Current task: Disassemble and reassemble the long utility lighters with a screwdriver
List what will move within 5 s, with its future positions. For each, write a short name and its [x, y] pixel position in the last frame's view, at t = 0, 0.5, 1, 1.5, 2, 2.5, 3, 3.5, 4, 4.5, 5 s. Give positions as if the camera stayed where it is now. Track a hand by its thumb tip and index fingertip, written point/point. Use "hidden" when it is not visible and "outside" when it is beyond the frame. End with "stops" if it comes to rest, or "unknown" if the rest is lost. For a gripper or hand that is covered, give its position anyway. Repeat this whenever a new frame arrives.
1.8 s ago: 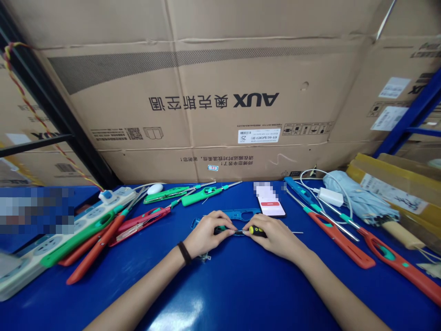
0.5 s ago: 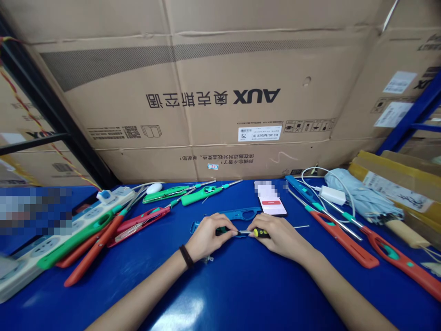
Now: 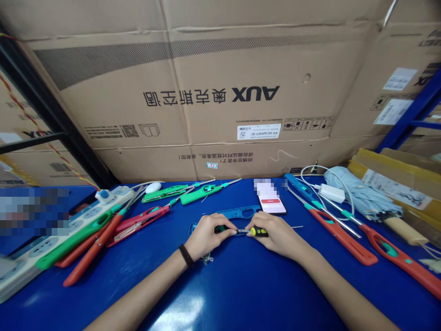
yellow and black screwdriver: [258, 232] [259, 230] [258, 229] [257, 228] [255, 226] [256, 228] [255, 228] [253, 233] [249, 236] [249, 236] [255, 229]

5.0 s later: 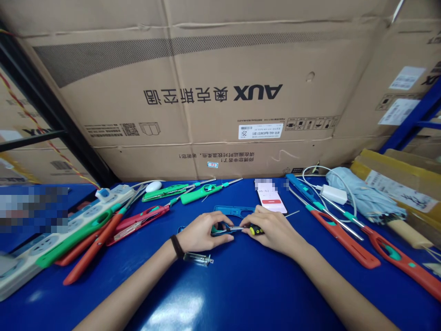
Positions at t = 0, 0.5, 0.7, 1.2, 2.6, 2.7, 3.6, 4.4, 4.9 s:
yellow and black screwdriver: [256, 230] [255, 229] [254, 230] [254, 229] [253, 231] [254, 230] [251, 232] [253, 232] [243, 245]
left hand: [231, 236]/[234, 229] [226, 238]/[229, 228] [221, 236]/[226, 227] [227, 238]/[230, 230] [227, 238]/[232, 229] [227, 238]/[232, 231] [229, 238]/[232, 230] [231, 238]/[234, 231] [227, 245]/[235, 231]
right hand: [246, 228]/[242, 229] [245, 229]/[240, 229] [245, 229]/[240, 229] [243, 234]/[244, 231] [241, 237]/[241, 236] [241, 236]/[240, 234] [239, 233]/[235, 233] [246, 232]/[240, 235] [246, 238]/[239, 236]

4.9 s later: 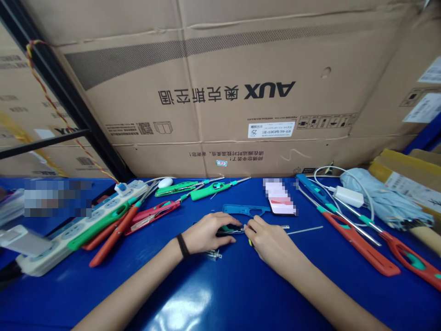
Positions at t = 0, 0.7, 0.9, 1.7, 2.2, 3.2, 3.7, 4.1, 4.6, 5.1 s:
yellow and black screwdriver: [251, 242] [248, 243] [248, 244] [254, 239] [254, 239] [234, 237] [228, 231] stops
opened blue utility lighter body: [234, 230] [234, 229] [233, 229] [225, 228] [226, 230] [218, 237] [212, 236] stops
small clear lighter fuel tank: [214, 254] [214, 254] [214, 254] [214, 254] [205, 255] [197, 230] [193, 234] stops
left hand: [235, 241]/[242, 228] [226, 231]/[232, 231] [226, 230]/[230, 229] [207, 222]/[213, 220] [212, 261]/[212, 253] [203, 233]/[206, 227] [203, 237]/[208, 232] [205, 240]/[210, 235] stops
right hand: [253, 235]/[246, 233] [251, 237]/[245, 236] [250, 237]/[245, 236] [250, 233]/[240, 233] [250, 233]/[242, 236] [226, 238]/[224, 238] [222, 240]/[220, 239] [221, 242]/[219, 240] stops

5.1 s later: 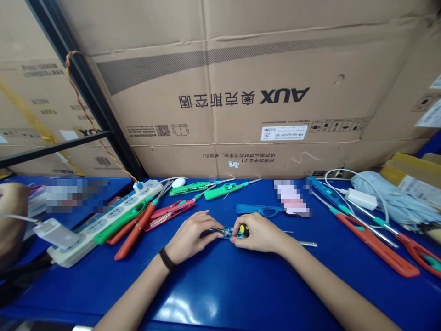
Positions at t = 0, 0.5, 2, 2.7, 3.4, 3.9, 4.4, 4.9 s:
left hand: [224, 236]/[227, 232] [224, 237]/[228, 233] [222, 237]/[229, 232] [221, 238]/[227, 235] [224, 237]/[228, 228] [225, 238]/[229, 229] [225, 239]/[232, 227] [223, 236]/[229, 223]

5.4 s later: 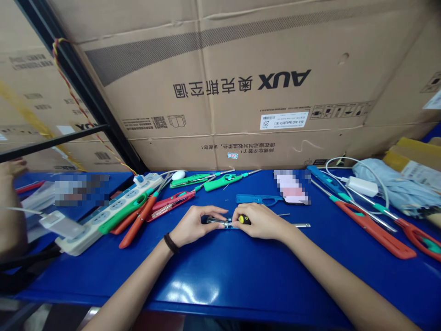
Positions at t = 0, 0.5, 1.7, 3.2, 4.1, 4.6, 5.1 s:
yellow and black screwdriver: [243, 220] [243, 220] [245, 218] [247, 218] [239, 208] [254, 203] [282, 223]
opened blue utility lighter body: [230, 224] [230, 223] [231, 222] [237, 221] [239, 224] [245, 223] [247, 223]
left hand: [225, 226]/[228, 212] [225, 225]/[227, 211] [222, 226]/[227, 213] [221, 224]/[225, 224] [219, 229]/[228, 223] [228, 223]/[228, 225] [232, 224]/[230, 227]
right hand: [236, 223]/[234, 225] [236, 222]/[233, 224] [236, 222]/[235, 221] [239, 228]/[237, 215] [229, 226]/[233, 217] [240, 211]/[244, 212] [267, 227]/[271, 230]

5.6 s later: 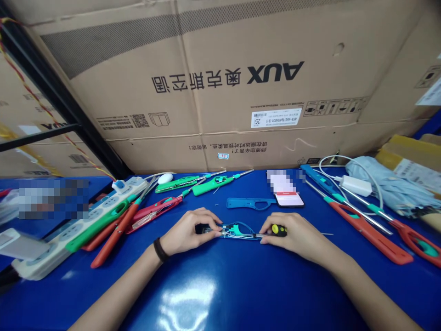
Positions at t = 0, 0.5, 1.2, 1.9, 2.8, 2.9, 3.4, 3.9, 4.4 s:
yellow and black screwdriver: [278, 230] [279, 231] [280, 226] [276, 240] [276, 243] [276, 241] [267, 242] [266, 244] [267, 247]
right hand: [262, 239]/[264, 237] [265, 233]/[260, 235] [264, 229]/[261, 231] [269, 236]/[261, 237] [265, 237]/[257, 237] [264, 237]/[255, 233] [256, 235]/[247, 233] [258, 235]/[249, 236] [260, 237]/[248, 236]

